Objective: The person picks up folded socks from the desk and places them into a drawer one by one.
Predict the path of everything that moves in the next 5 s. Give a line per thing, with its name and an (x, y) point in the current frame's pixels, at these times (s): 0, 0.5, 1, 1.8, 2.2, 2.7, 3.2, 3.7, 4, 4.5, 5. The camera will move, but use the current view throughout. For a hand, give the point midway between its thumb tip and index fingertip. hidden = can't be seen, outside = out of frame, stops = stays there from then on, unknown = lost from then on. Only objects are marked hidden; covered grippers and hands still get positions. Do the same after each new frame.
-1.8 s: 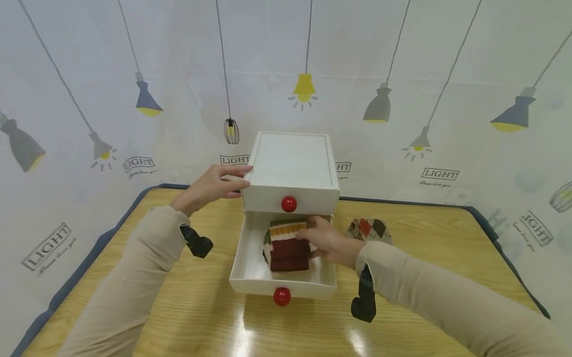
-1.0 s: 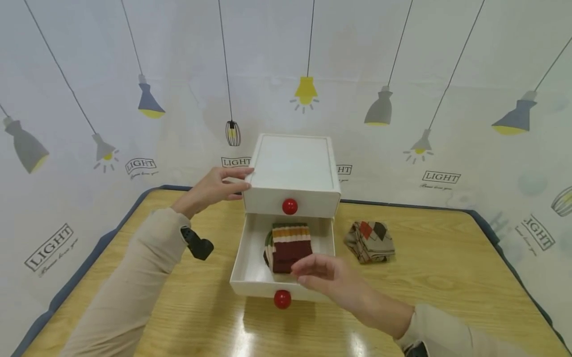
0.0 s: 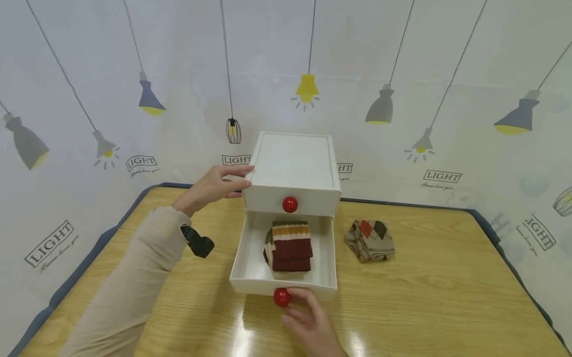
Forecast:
white drawer with red knob: (284, 263) (285, 255) (287, 229) (288, 224) stops
white drawer with red knob: hidden hidden (281, 244) (281, 244) (288, 242) (287, 242) (285, 251) (284, 274) (284, 279) stops
right hand: (285, 297) (285, 278) (289, 234) (292, 241) (288, 241) (289, 242) (286, 261) (287, 300) (287, 310) (293, 316) (364, 243)

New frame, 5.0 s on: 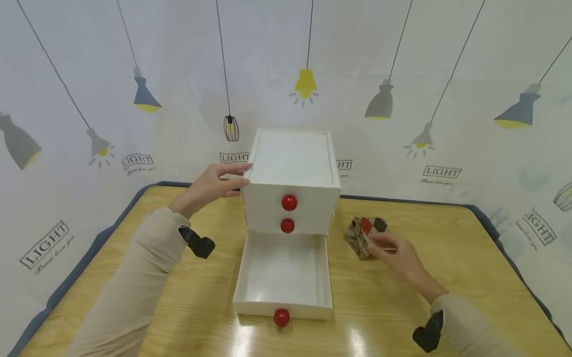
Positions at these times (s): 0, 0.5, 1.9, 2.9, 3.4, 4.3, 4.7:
beige argyle folded socks: (367, 236) (369, 238) (375, 242) (315, 267) (284, 263) stops
right hand: (364, 241) (379, 224) (379, 232) (320, 253) (293, 251) (295, 244) (300, 240)

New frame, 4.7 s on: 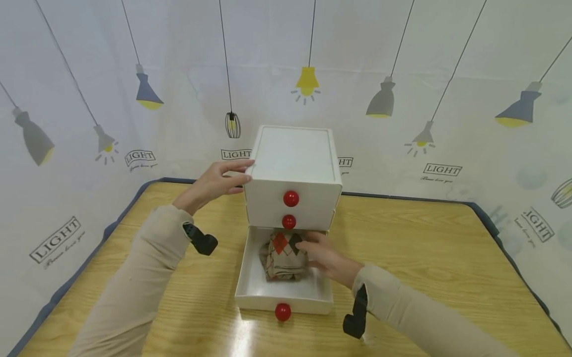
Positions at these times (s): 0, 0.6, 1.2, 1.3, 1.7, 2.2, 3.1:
white drawer with red knob: (285, 275) (285, 275) (285, 275) (284, 275) (285, 271) (286, 259) hidden
beige argyle folded socks: (284, 256) (284, 256) (284, 256) (284, 256) (285, 252) (286, 241) hidden
right hand: (301, 236) (296, 303) (286, 311) (286, 309) (287, 299) (286, 276) unknown

